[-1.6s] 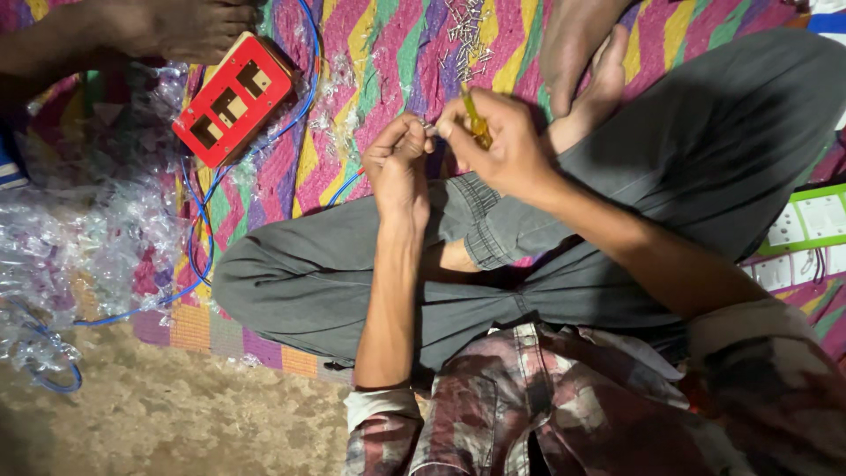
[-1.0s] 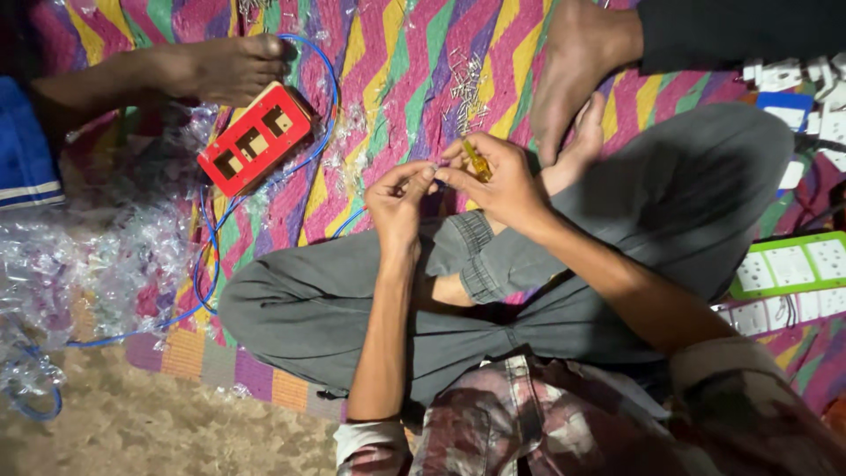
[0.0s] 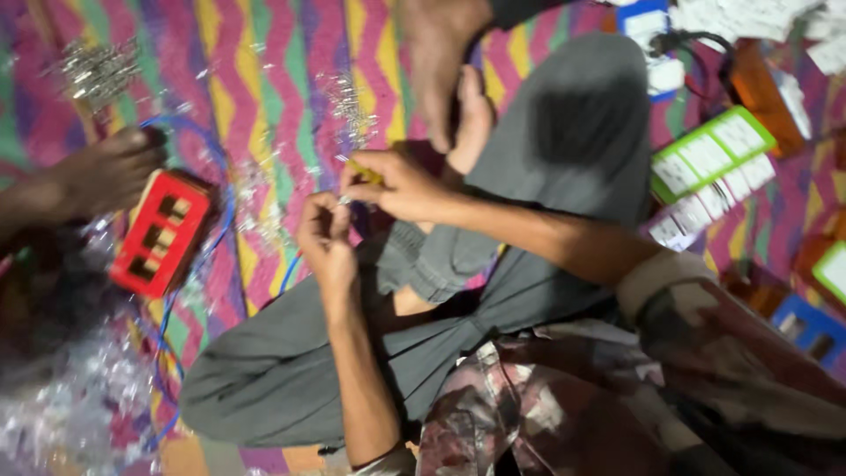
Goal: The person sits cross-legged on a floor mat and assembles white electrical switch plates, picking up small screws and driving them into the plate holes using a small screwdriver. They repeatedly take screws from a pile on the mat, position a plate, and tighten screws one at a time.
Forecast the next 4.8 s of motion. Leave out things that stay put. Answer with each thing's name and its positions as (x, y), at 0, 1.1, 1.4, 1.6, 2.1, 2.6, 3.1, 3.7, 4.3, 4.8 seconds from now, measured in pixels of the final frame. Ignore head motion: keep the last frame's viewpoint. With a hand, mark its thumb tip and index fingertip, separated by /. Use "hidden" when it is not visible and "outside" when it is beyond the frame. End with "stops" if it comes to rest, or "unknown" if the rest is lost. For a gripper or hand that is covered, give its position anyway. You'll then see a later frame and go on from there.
yellow screwdriver: (366, 173) (361, 92) (341, 138) (335, 138) (335, 148) (337, 139) (335, 187) (333, 189) (341, 177) (332, 171)
left hand: (345, 205)/(339, 207) outside (279, 236)/(244, 229) (277, 224)/(264, 218) (270, 217)/(268, 215) (283, 205)/(276, 202) (329, 201)/(321, 191) (313, 190)/(306, 189) (300, 189)/(292, 180) (307, 190)/(306, 186)
right hand: (347, 194)/(349, 188) (339, 97)/(340, 94) (325, 141)/(326, 139) (319, 145)/(321, 141) (319, 156)/(323, 150) (334, 150)/(334, 139) (332, 220)/(329, 196) (331, 208)/(329, 199) (323, 194)/(322, 184) (314, 190)/(315, 188)

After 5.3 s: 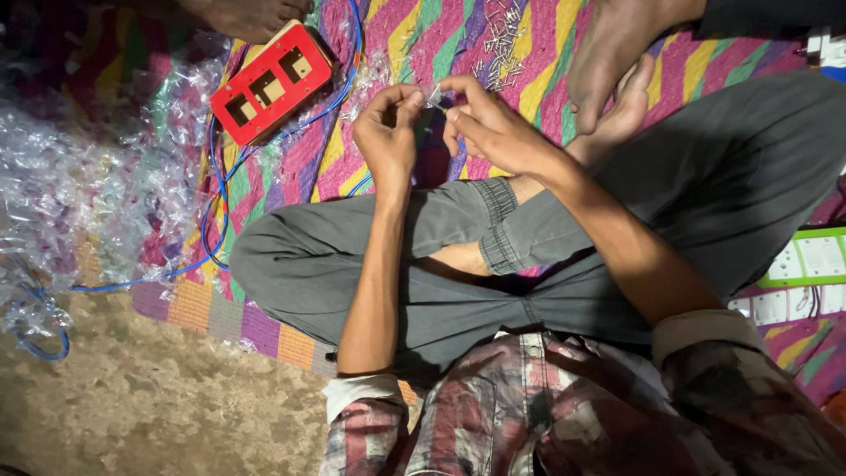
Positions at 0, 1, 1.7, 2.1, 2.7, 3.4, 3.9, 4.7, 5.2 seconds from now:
yellow screwdriver: hidden hidden (481, 104) (478, 108) (513, 75) (480, 97) (484, 101) (454, 113) (430, 165)
small clear screw packet: (435, 98) (443, 104) (443, 117) (445, 114) (449, 117) (448, 108) (456, 120) hidden hidden
left hand: (415, 95)/(417, 92) (426, 120)/(435, 98) (434, 109)/(433, 104) (435, 109)/(434, 104) (442, 112)/(444, 106) (437, 113)/(434, 107) (445, 120)/(445, 123) (266, 123)/(185, 117) (309, 115)/(294, 117)
right hand: (454, 115)/(440, 92) (459, 110)/(458, 103) (450, 113)/(447, 109) (452, 109)/(461, 106) (478, 78)/(479, 79) (458, 98)/(448, 102) (463, 105)/(467, 104) (444, 120)/(440, 104) (412, 180)/(396, 160)

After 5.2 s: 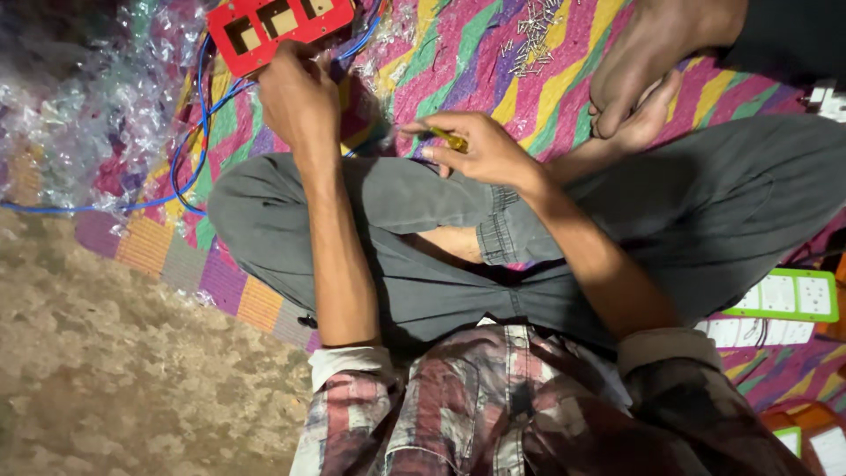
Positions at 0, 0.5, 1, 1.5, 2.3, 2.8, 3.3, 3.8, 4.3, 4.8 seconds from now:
yellow screwdriver: (448, 138) (497, 100) (555, 94) (546, 80) (542, 99) (525, 104) (541, 96) hidden hidden hidden
small clear screw packet: hidden hidden (471, 99) (499, 91) (494, 113) (500, 85) (520, 85) (494, 72) (498, 65) (510, 74)
left hand: (326, 56)/(309, 54) (395, 66)/(384, 59) (466, 89)/(457, 86) (490, 91)/(484, 80) (496, 102)/(491, 85) (486, 73)/(486, 67) (507, 94)/(507, 86) (475, 62)/(476, 61) (487, 60)/(486, 56) (498, 74)/(496, 66)
right hand: (427, 149)/(413, 125) (471, 99)/(461, 91) (522, 92)/(521, 73) (508, 91)/(505, 81) (499, 113)/(508, 85) (515, 110)/(516, 102) (517, 102)/(516, 93) (524, 93)/(509, 70) (513, 87)/(499, 65) (518, 92)/(504, 84)

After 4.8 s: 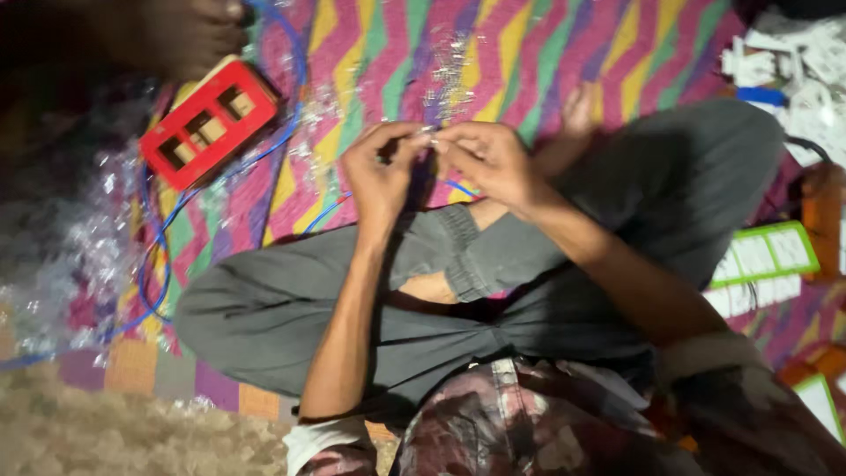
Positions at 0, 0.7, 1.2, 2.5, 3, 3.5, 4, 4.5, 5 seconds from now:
yellow screwdriver: hidden hidden (464, 134) hidden (462, 108) (466, 119) (459, 134) (457, 126) (497, 86)
small clear screw packet: (428, 136) (448, 138) (428, 137) (427, 184) (428, 130) (427, 133) (420, 138) (429, 134) (432, 130)
left hand: (417, 139)/(413, 132) (447, 147)/(446, 142) (430, 150)/(430, 142) (416, 187)/(423, 171) (416, 136)/(422, 130) (417, 141)/(417, 134) (415, 140)/(416, 137) (425, 139)/(422, 137) (423, 143)/(424, 138)
right hand: (439, 152)/(426, 146) (443, 160)/(436, 145) (438, 152)/(437, 137) (463, 183)/(442, 171) (432, 121)/(431, 124) (435, 131)/(435, 133) (430, 143)/(431, 140) (436, 134)/(440, 133) (470, 87)/(465, 84)

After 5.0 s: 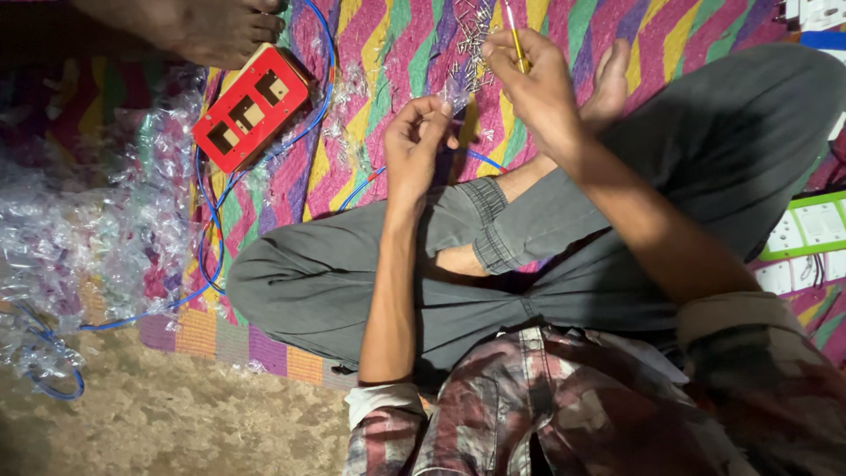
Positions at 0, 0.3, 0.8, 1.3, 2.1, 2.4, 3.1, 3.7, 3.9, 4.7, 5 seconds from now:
yellow screwdriver: (518, 48) (486, 87) (485, 93) (482, 97) (471, 105) (468, 111) (469, 108) (465, 98) (473, 66) (523, 29) (513, 39)
small clear screw packet: (453, 98) (446, 98) (447, 104) (449, 104) (446, 117) (441, 122) (436, 121) (439, 116) (443, 119) hidden hidden
left hand: (445, 112)/(447, 107) (440, 108)/(443, 102) (437, 107)/(440, 110) (441, 106)/(449, 110) (440, 112)/(438, 110) (432, 115)/(427, 117) (428, 112)/(430, 122) (432, 111)/(409, 113) (433, 113)/(406, 114) (203, 185)/(167, 188) (355, 100)/(335, 87)
right hand: (489, 50)/(485, 48) (454, 102)/(451, 91) (452, 109)/(455, 99) (453, 105)/(453, 94) (449, 121)/(463, 104) (450, 128)/(463, 111) (443, 125)/(448, 116) (443, 110)/(443, 110) (458, 87)/(457, 86) (504, 33)/(500, 36) (495, 50)/(485, 50)

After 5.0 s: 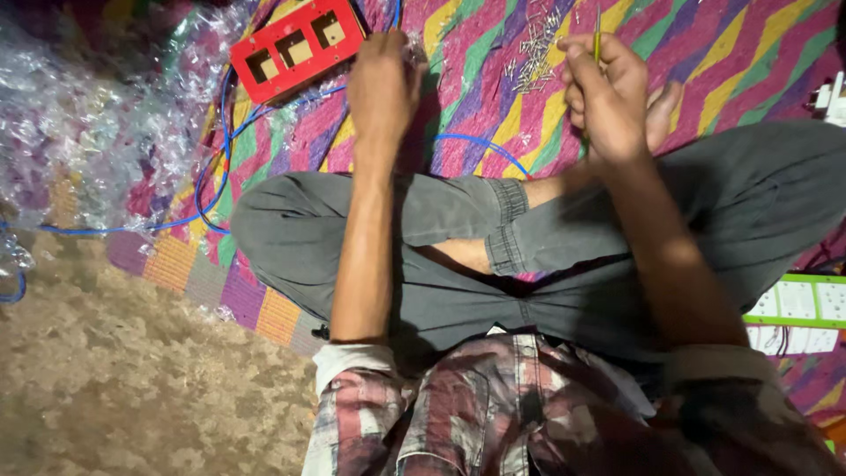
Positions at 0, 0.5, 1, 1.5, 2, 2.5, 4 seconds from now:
yellow screwdriver: (596, 46) (567, 99) (533, 123) (525, 121) (532, 110) (544, 111) hidden
small clear screw packet: hidden hidden (505, 118) (506, 112) (512, 120) (520, 109) (511, 99)
left hand: (415, 66)/(399, 46) (433, 32)/(423, 27) (508, 132)/(500, 129) (506, 117)/(502, 119) (504, 125)/(498, 122) (511, 119)/(507, 104) (500, 98)/(501, 91)
right hand: (576, 52)/(565, 49) (552, 103)/(552, 95) (523, 132)/(515, 117) (508, 142)/(521, 131) (515, 127)/(525, 121) (526, 121)/(533, 112) (521, 117)/(510, 102)

